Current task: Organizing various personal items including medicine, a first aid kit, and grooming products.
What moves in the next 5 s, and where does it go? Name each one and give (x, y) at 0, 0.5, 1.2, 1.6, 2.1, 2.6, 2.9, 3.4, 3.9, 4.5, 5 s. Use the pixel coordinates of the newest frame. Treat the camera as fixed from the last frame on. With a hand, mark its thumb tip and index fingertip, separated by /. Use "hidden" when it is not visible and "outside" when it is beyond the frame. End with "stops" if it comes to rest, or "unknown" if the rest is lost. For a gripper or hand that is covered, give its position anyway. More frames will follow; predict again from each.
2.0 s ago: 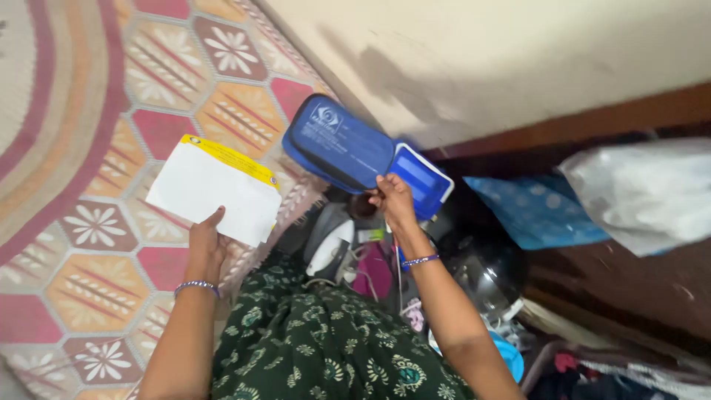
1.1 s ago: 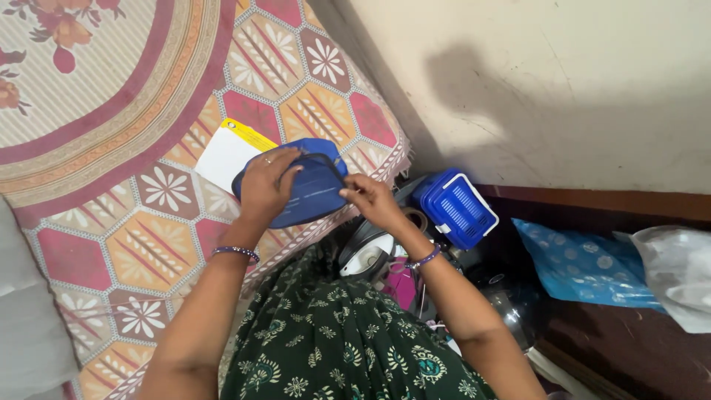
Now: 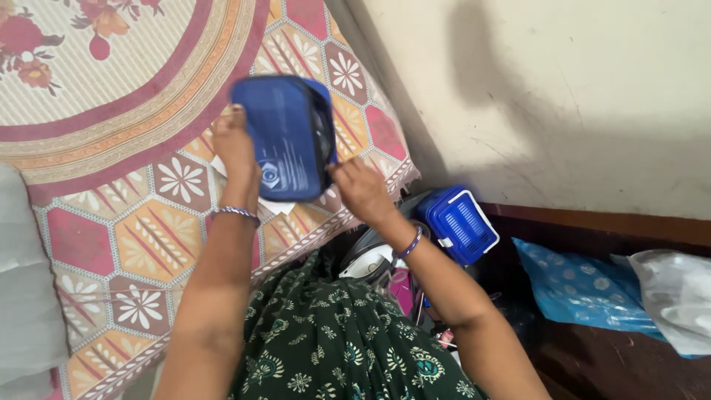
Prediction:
navy blue zippered pouch: (282, 138) (307, 128) (336, 167) (357, 166) (385, 173) (389, 151) (396, 137) (385, 104) (396, 96) (377, 84) (367, 83)
white and yellow papers: (261, 194) (261, 194) (261, 194) (261, 194) (261, 194) (261, 194) (261, 194) (261, 194) (261, 194) (290, 101) (397, 117)
left hand: (237, 107)/(241, 119) (254, 129)/(262, 137) (353, 155)/(348, 148) (363, 165)/(368, 160) (381, 168)/(378, 158) (377, 165)/(376, 153) (378, 162)/(374, 152) (387, 118)/(379, 112) (333, 158)/(337, 143) (270, 74)/(287, 77) (267, 95)/(280, 103)
right hand: (340, 178)/(332, 167) (367, 155)/(369, 151) (376, 165)/(379, 161) (393, 184)/(387, 173) (396, 176)/(398, 174) (386, 177)/(384, 178) (383, 169)/(381, 169) (348, 179)/(351, 172) (277, 172)/(293, 175) (263, 196)/(264, 183) (372, 184)/(387, 184)

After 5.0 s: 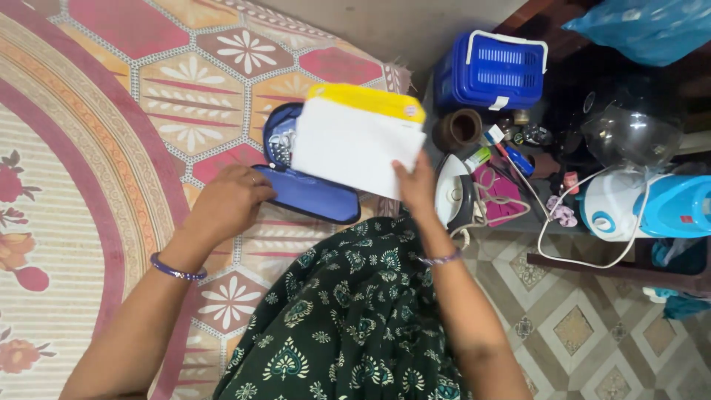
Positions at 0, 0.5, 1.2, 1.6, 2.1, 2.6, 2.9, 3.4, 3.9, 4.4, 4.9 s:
navy blue zippered pouch: (306, 176) (295, 186) (295, 186) (295, 186) (295, 186) (311, 175) (320, 157) (319, 141) (327, 145) (339, 144) (348, 147)
white and yellow papers: (358, 140) (331, 147) (356, 138) (315, 150) (285, 149) (318, 143) (307, 153) hidden hidden hidden hidden
left hand: (257, 201)/(270, 196) (298, 154)/(267, 110) (311, 160)/(294, 145) (318, 155)/(320, 141) (291, 152)/(287, 144) (271, 196)/(236, 177) (249, 172)/(252, 162) (336, 182)/(318, 141) (336, 179)/(314, 140) (332, 173)/(324, 165) (319, 187)/(329, 170)
right hand: (395, 162)/(407, 148) (372, 162)/(374, 150) (365, 167)/(373, 152) (329, 194)/(326, 174) (317, 193)/(346, 173) (353, 150)/(359, 139) (344, 162)/(349, 152) (369, 152)/(365, 140) (327, 200)/(353, 191) (323, 194)/(338, 195) (331, 189)/(340, 192)

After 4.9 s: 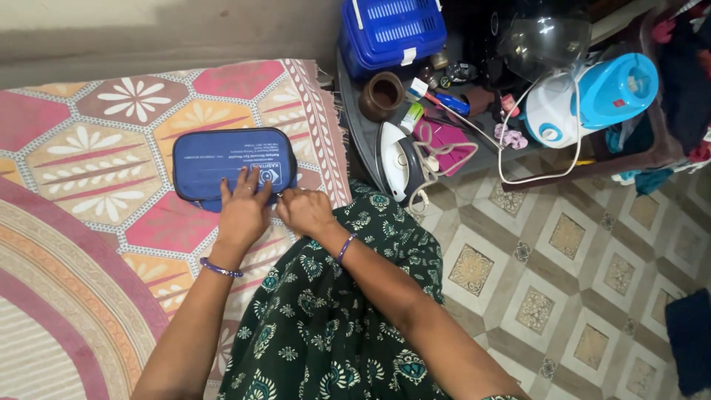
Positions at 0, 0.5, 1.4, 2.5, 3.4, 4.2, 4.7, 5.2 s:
navy blue zippered pouch: (234, 167) (235, 164) (239, 189) (256, 205) (263, 238) (166, 194) (175, 214) (175, 214)
blue plastic box with white handle: (393, 31) (393, 31) (393, 31) (393, 31) (393, 31) (393, 31) (393, 31) (419, 32)
left hand: (265, 205)/(269, 184) (274, 202)/(273, 181) (289, 217)/(285, 200) (255, 268)/(262, 255) (287, 278)/(286, 269) (254, 185)/(238, 178) (378, 80)/(362, 72) (397, 37)/(376, 32)
right hand: (277, 202)/(288, 202) (283, 200)/(293, 199) (301, 217)/(308, 214) (305, 215)/(313, 210) (290, 194)/(293, 191) (375, 151)/(376, 149) (451, 57)/(460, 50) (455, 45)/(461, 39)

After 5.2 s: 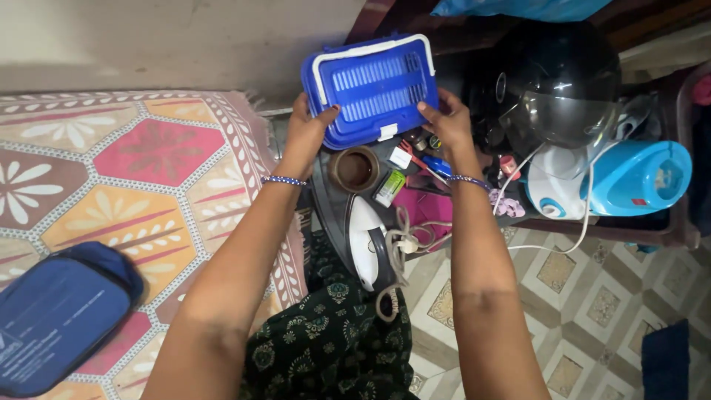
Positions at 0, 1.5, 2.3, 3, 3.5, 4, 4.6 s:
navy blue zippered pouch: (56, 320) (35, 278) (5, 332) stops
blue plastic box with white handle: (371, 89) (228, 197) (216, 208) (214, 216) stops
white and grey electric iron: (371, 243) (371, 243) (371, 243) (371, 243) (410, 229) (401, 223) (374, 340)
left hand: (335, 106)/(312, 89) (60, 307)/(103, 298) (134, 272)/(125, 249) (119, 311)/(63, 311) (422, 247)/(404, 236) (416, 231)/(413, 231) (378, 356)/(375, 351)
right hand: (419, 105)/(430, 91) (266, 244)/(289, 208) (253, 252)/(275, 214) (283, 274)/(306, 232) (497, 256)/(503, 245) (485, 228)/(482, 219) (482, 327)/(467, 310)

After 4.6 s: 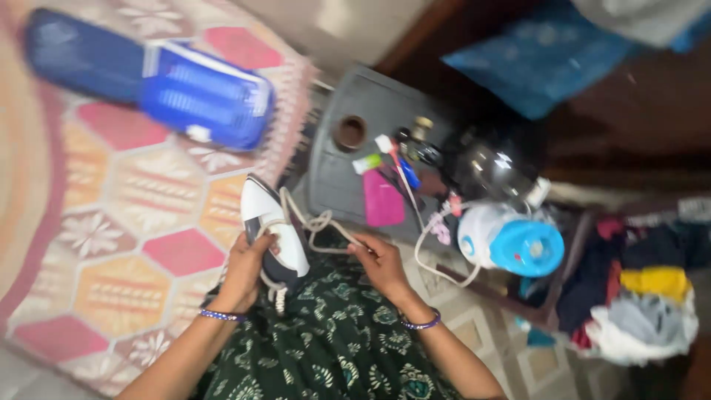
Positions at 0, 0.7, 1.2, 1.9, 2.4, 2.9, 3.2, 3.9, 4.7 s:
white and grey electric iron: (274, 231) (86, 224) outside (33, 234) outside (73, 213) (88, 211) stops
left hand: (272, 237)/(271, 236) (16, 246)/(15, 246) outside outside outside (62, 233)/(33, 228) (74, 209)/(3, 209) (127, 157)/(111, 139) (196, 133)/(200, 144)
right hand: (352, 247)/(349, 237) (44, 210)/(21, 199) outside (155, 254)/(150, 221) (134, 269)/(131, 253) (159, 232)/(143, 204) (195, 149)/(193, 117) (212, 196)/(206, 187) (246, 150)/(245, 131)

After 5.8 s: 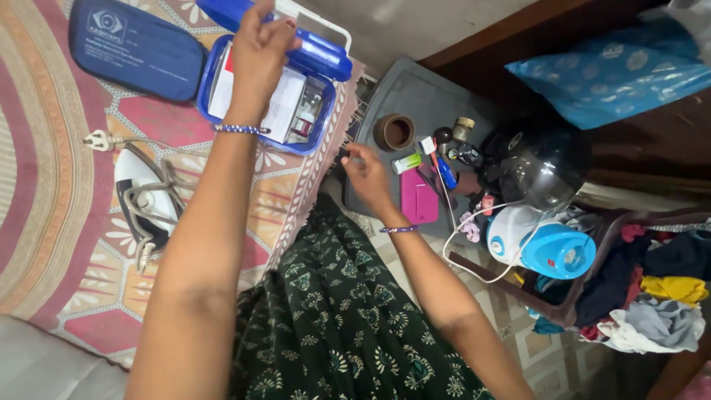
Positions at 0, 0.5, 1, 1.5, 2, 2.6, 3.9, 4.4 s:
blue plastic box with white handle: (270, 89) (274, 93) (276, 90) (275, 92) (272, 90) (311, 113) stops
flat pink case: (419, 197) (419, 197) (419, 197) (419, 197) (419, 197) (434, 202) (450, 222) (404, 216)
slim clear tube with pink end: (432, 181) (432, 181) (432, 181) (432, 181) (432, 181) (432, 181) (465, 208) (439, 184)
left hand: (289, 25)/(277, 6) (283, 50)/(278, 17) (338, 126)/(345, 78) (320, 104)/(332, 48) (331, 118)/(327, 57) (401, 198)/(397, 170) (451, 231)/(451, 228) (404, 234)/(405, 230)
right hand: (345, 160)/(348, 146) (324, 185)/(325, 172) (328, 189)/(327, 176) (319, 181)/(313, 152) (331, 184)/(331, 159) (431, 220)/(437, 211) (482, 230)/(482, 219) (471, 209)/(468, 195)

